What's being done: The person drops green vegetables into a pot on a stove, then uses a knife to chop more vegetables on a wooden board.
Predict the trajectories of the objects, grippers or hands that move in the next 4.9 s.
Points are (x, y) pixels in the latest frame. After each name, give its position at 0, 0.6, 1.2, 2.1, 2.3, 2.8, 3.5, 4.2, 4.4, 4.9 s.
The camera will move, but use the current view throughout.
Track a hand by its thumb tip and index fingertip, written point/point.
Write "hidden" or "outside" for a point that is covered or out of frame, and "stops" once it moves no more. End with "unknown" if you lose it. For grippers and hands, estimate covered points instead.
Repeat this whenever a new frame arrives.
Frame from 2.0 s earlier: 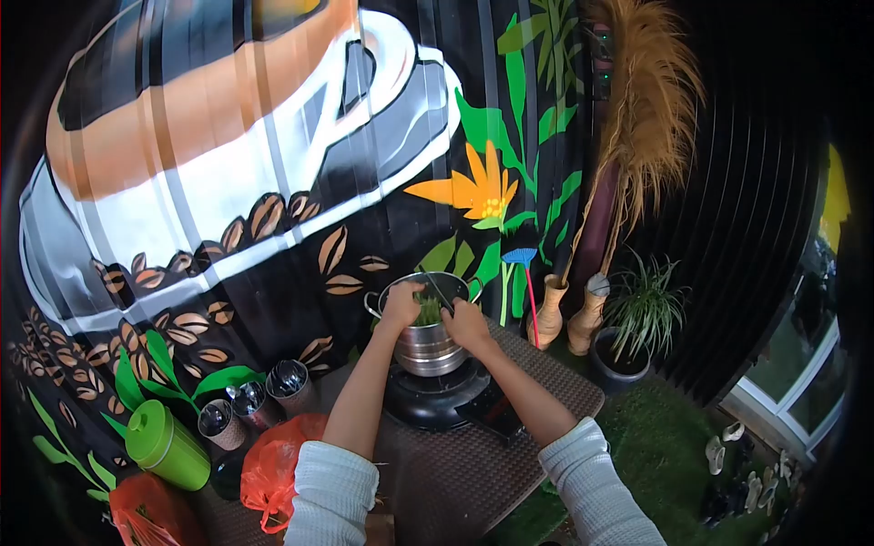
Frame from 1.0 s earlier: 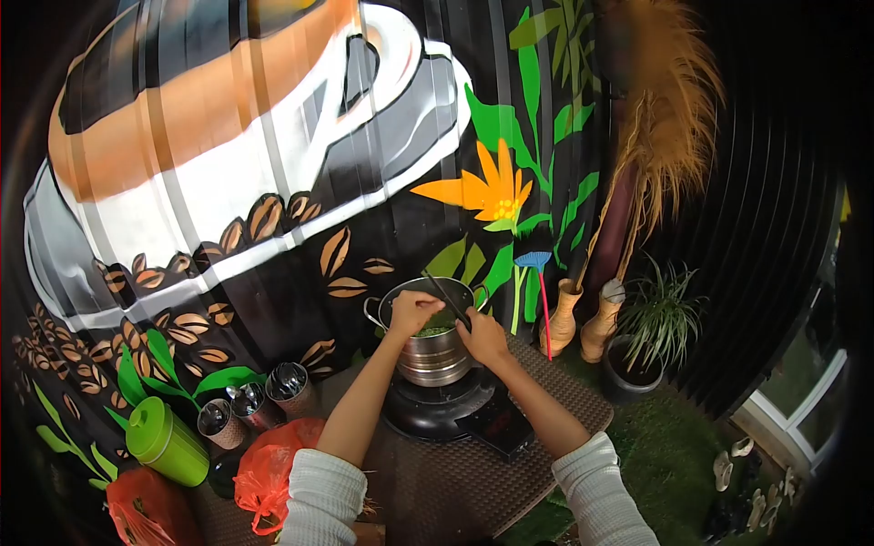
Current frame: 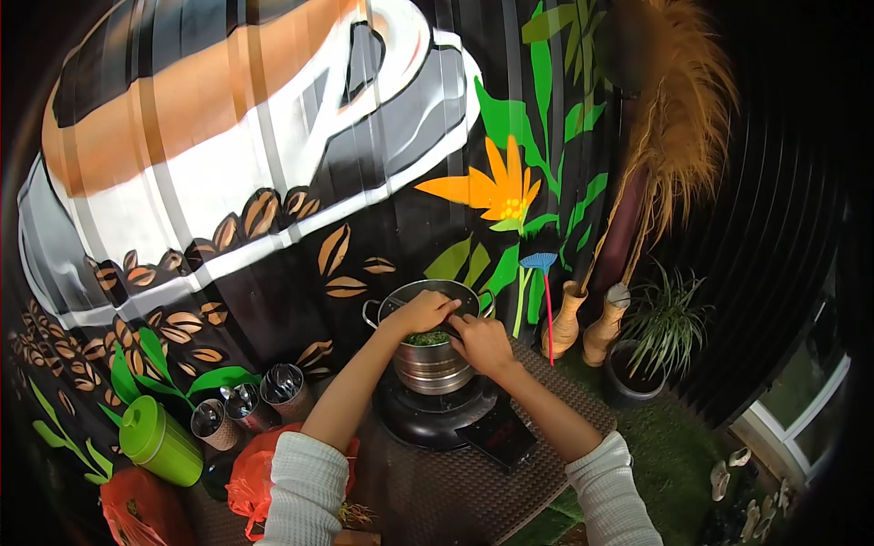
black-handled kitchen knife: (452, 314) (447, 321) (425, 395) outside outside outside outside outside outside outside
left hand: (458, 299)/(445, 310) (435, 285)/(423, 299) (345, 377)/(371, 384) outside (282, 544)/(291, 543) outside outside outside outside outside
right hand: (454, 337)/(458, 322) (452, 339)/(459, 328) (441, 420)/(453, 416) outside outside outside outside outside outside outside

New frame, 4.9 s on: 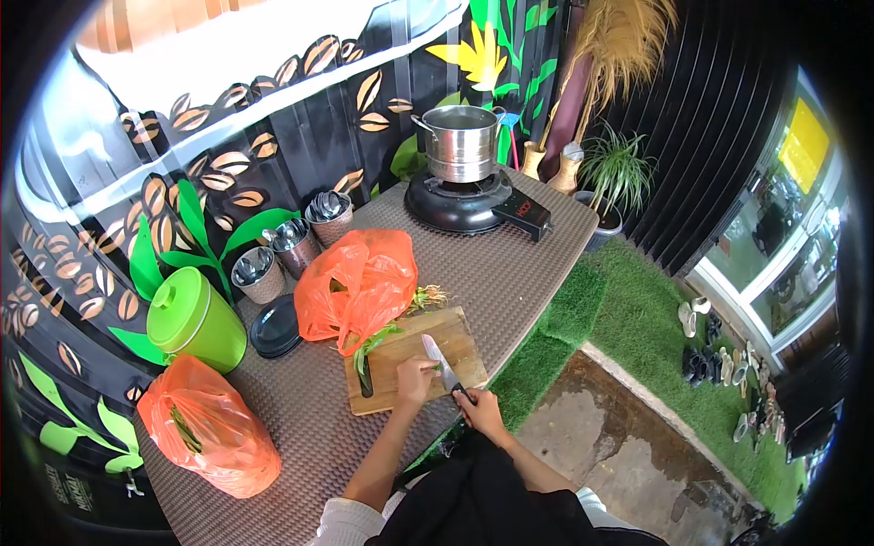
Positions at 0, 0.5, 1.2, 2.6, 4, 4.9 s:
black-handled kitchen knife: (445, 369) (459, 316) (491, 96) (489, 104) hidden (452, 328)
small pile of chopped greens: (434, 369) (446, 317) (474, 97) (474, 116) hidden hidden
left hand: (437, 371)/(437, 358) (451, 318)/(451, 306) (466, 91)/(464, 88) (469, 114)/(467, 112) (364, 316)/(367, 308) (383, 320)/(382, 317)
right hand: (457, 389)/(462, 404) (474, 337)/(476, 356) (499, 105)/(503, 119) (498, 115)/(503, 127) unknown

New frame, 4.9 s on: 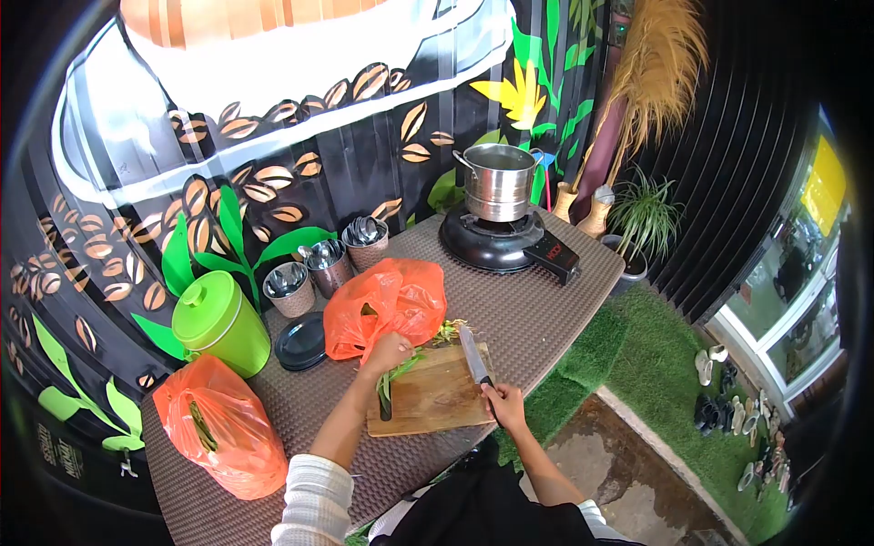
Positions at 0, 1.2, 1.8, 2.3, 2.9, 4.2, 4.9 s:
black-handled kitchen knife: (477, 363) (475, 375) (474, 397) (465, 416) (466, 398) (461, 390) (459, 386)
green chili pepper: hidden (415, 356) (419, 385) (418, 383) (448, 405) stops
left hand: (410, 349)/(409, 346) (416, 347)/(418, 343) (425, 385)/(425, 382) (424, 376)/(424, 368) (454, 398)/(448, 398) (454, 402)/(448, 403) unknown
right hand: (484, 382)/(485, 396) (484, 394)/(485, 407) (480, 418)/(479, 431) (467, 439)/(470, 447) (468, 421)/(481, 419) (466, 410)/(476, 409) (464, 409)/(473, 407)

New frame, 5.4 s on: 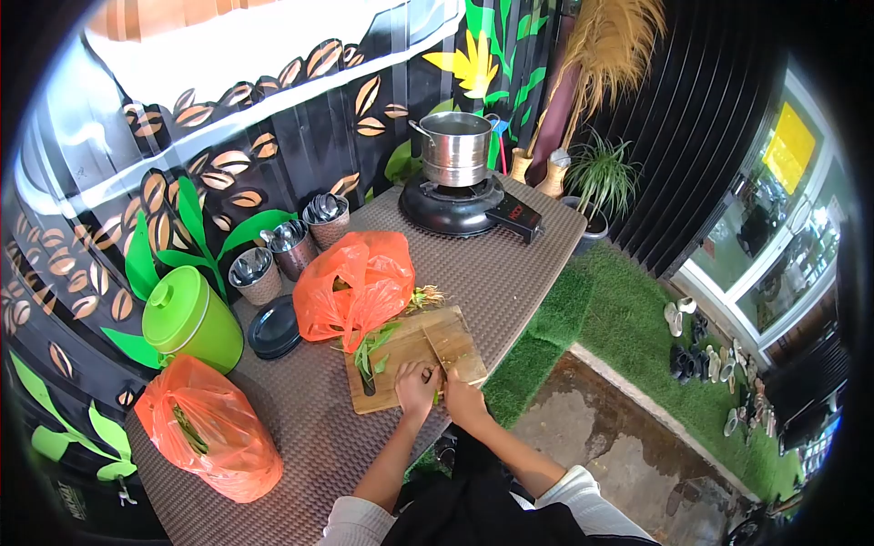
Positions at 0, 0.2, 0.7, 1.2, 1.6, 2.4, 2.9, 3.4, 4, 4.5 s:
left hand: (437, 364)/(431, 368) (437, 366)/(431, 368) (433, 370)/(431, 366) (433, 368)/(426, 368) (432, 376)/(430, 372) (426, 372)/(423, 368) (426, 374)/(424, 369) (426, 373)/(421, 365) (420, 376)/(419, 373) (438, 373)/(431, 368)

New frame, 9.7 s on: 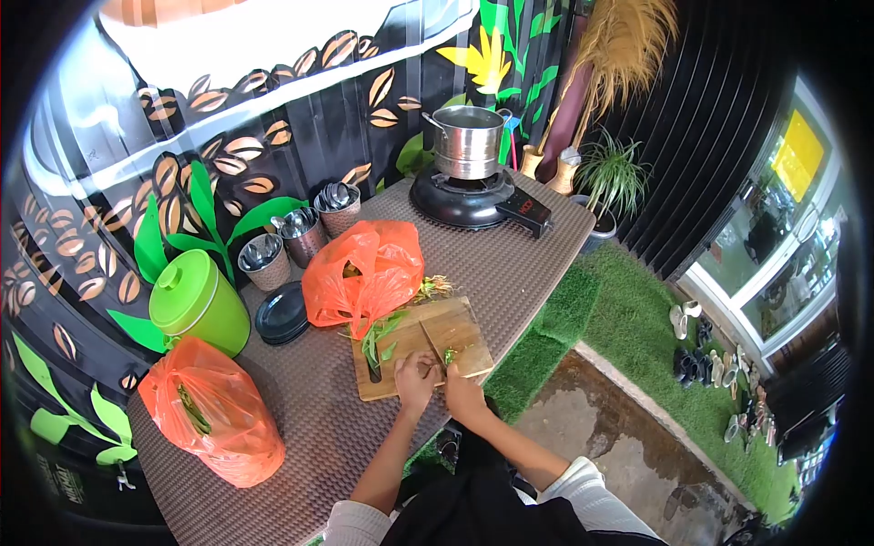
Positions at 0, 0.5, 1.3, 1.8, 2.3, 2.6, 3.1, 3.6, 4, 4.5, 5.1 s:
green chili pepper: (427, 371) (427, 372) (428, 375) (425, 375) (391, 363) (416, 363) (417, 363) (424, 370) stops
left hand: (434, 364)/(430, 354) (435, 365)/(430, 359) (434, 368)/(430, 363) (430, 370)/(426, 364) (398, 353)/(392, 352) (425, 360)/(421, 363) (426, 366)/(426, 359) stops

